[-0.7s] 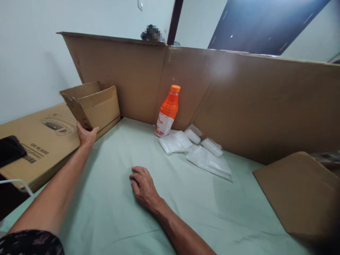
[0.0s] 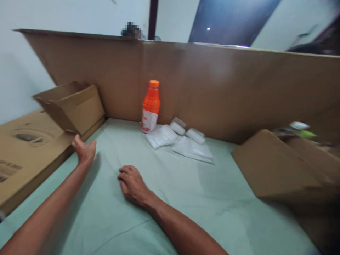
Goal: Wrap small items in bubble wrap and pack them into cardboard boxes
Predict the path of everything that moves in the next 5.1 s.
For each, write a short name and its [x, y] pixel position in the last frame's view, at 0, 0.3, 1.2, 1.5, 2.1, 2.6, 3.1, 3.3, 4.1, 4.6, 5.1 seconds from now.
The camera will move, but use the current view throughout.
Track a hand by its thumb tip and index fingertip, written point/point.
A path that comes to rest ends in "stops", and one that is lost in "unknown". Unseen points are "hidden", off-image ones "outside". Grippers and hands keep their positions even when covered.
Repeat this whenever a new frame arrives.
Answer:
cardboard box with white carton: [276, 166] [276, 166] [251, 197] [216, 204] [164, 162] [166, 161] [168, 161] [169, 162] [178, 165] stops
clear bubble wrap piece: [195, 135] [195, 135] [195, 135] [195, 135] [195, 135] [198, 138] [239, 212] [247, 225] [247, 225] [247, 225] [218, 210]
clear bubble wrap piece: [192, 149] [192, 149] [192, 149] [192, 149] [192, 149] [192, 149] [192, 149] [192, 149] [210, 154] [236, 165] [269, 217]
right hand: [119, 182]/[115, 181] [122, 213]/[122, 203] outside/[329, 254] outside [217, 196]/[199, 179] [201, 146]/[202, 139] [244, 224]/[240, 206] [246, 222]/[239, 207] [220, 174]/[211, 167] [259, 175]/[248, 168] [223, 233]/[218, 216]

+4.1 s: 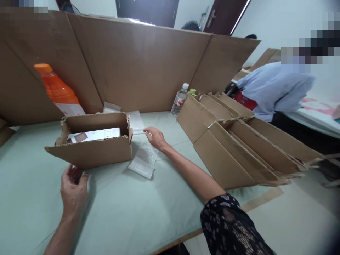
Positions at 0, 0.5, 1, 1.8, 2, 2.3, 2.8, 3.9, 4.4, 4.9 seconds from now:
clear bubble wrap piece: [143, 161] [143, 161] [140, 160] [135, 114] stops
clear bubble wrap piece: [136, 123] [150, 124] [162, 148] [162, 148] [158, 143] [141, 172] [141, 182] [144, 224] [143, 229] [144, 185]
left hand: [88, 170]/[74, 164] [88, 170]/[74, 162] [88, 171]/[75, 163] [88, 171]/[76, 163] [88, 171]/[76, 163] [85, 181]/[64, 170] [135, 215]/[140, 201] outside outside [138, 202]/[139, 202]
right hand: [146, 135]/[141, 133] [164, 125]/[160, 123] [148, 173]/[145, 164] [150, 138]/[149, 134] [163, 157]/[161, 151] [153, 180]/[149, 172] [151, 157]/[148, 153] [148, 160]/[147, 157] [151, 159]/[150, 160] [153, 155]/[151, 148]

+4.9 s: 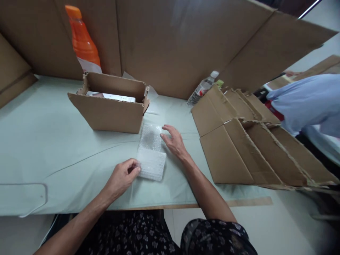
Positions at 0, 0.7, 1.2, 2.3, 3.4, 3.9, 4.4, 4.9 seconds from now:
clear bubble wrap piece: [151, 152] [150, 149] [148, 152] [147, 168] [144, 124] [141, 98] [138, 102] [139, 101]
left hand: [139, 168]/[139, 169] [139, 176]/[143, 164] [142, 171]/[144, 160] [138, 171]/[134, 158] [120, 135]/[121, 130] [123, 139]/[123, 135] [123, 138]/[125, 136] [91, 125]/[79, 115]
right hand: [161, 134]/[161, 128] [154, 172]/[148, 170] [154, 174]/[149, 169] [153, 180]/[150, 171] [157, 129]/[157, 124] [147, 94]/[144, 97] [142, 100]/[142, 103] [149, 119]/[151, 110]

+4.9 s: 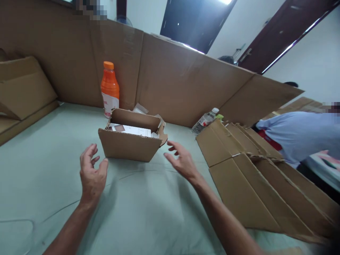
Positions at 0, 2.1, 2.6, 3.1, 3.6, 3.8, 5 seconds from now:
cardboard box with white carton: [132, 137] outside outside outside hidden hidden hidden
cardboard box with red snack packs: [250, 195] [250, 195] [250, 195] [250, 195] [250, 195] [250, 195] [150, 177]
left hand: [108, 157]/[97, 146] outside outside outside [113, 171]/[115, 163] [119, 174]/[118, 166] [113, 200]/[108, 191]
right hand: [164, 152]/[164, 143] outside outside [73, 162]/[67, 154] [118, 198]/[116, 188] [184, 173]/[182, 163] [172, 193]/[170, 186]

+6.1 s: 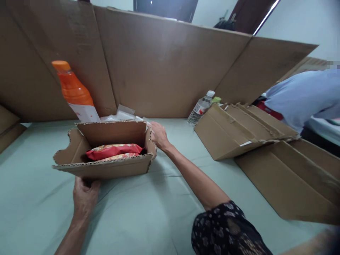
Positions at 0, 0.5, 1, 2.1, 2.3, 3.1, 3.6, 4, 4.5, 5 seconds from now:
cardboard box with red snack packs: [109, 151] [107, 154] [107, 163] [107, 163] [107, 163] [107, 163] [107, 163] [107, 163] [103, 158] [98, 160]
clear bubble wrap piece: [147, 122] [167, 181] [166, 184] [157, 210] [156, 229] [152, 242] outside [151, 239] [116, 140] [121, 143]
left hand: [97, 179]/[91, 176] [93, 180]/[79, 172] [120, 232]/[112, 208] [148, 240]/[150, 214] [145, 252]/[151, 225] outside/[127, 222] [139, 250]/[134, 217] [86, 185]/[72, 166] [87, 186]/[92, 183] [75, 190]/[43, 179]
right hand: [151, 134]/[145, 129] [189, 199]/[182, 202] [170, 207]/[166, 198] [168, 234]/[159, 229] [170, 241]/[161, 233] [163, 248]/[155, 240] [160, 250]/[159, 242] [164, 225]/[164, 224] [127, 136]/[127, 138] [134, 133]/[131, 134]

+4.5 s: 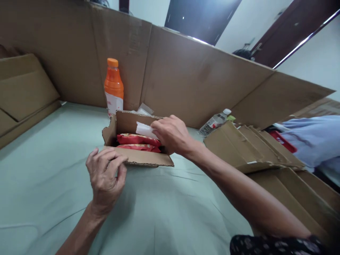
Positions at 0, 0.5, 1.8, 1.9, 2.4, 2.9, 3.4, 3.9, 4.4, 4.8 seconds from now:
cardboard box with red snack packs: [137, 142] [136, 141] [78, 147] [77, 142] [54, 108] [49, 95] [49, 103] stops
cardboard box with white and purple packs: [234, 147] [234, 147] [234, 147] [234, 147] [234, 147] [234, 147] [234, 147] [234, 147] [226, 149] [177, 175]
clear bubble wrap piece: [146, 130] [148, 134] [83, 131] [79, 126] [51, 98] [45, 85] hidden hidden hidden hidden
left hand: [120, 161]/[126, 158] [113, 160]/[101, 144] [74, 190]/[55, 181] [75, 183]/[56, 174] [69, 134]/[50, 129] [49, 126]/[48, 121] [56, 133]/[50, 129] [127, 182]/[124, 167] [138, 208]/[140, 193] [133, 207]/[127, 182]
right hand: [155, 129]/[154, 131] [161, 129]/[157, 129] [109, 156]/[114, 140] [102, 165]/[108, 143] [72, 140]/[78, 123] [63, 134]/[70, 118] [75, 182]/[75, 166] [173, 176]/[171, 165] [238, 149]/[236, 154] [252, 227]/[242, 214]

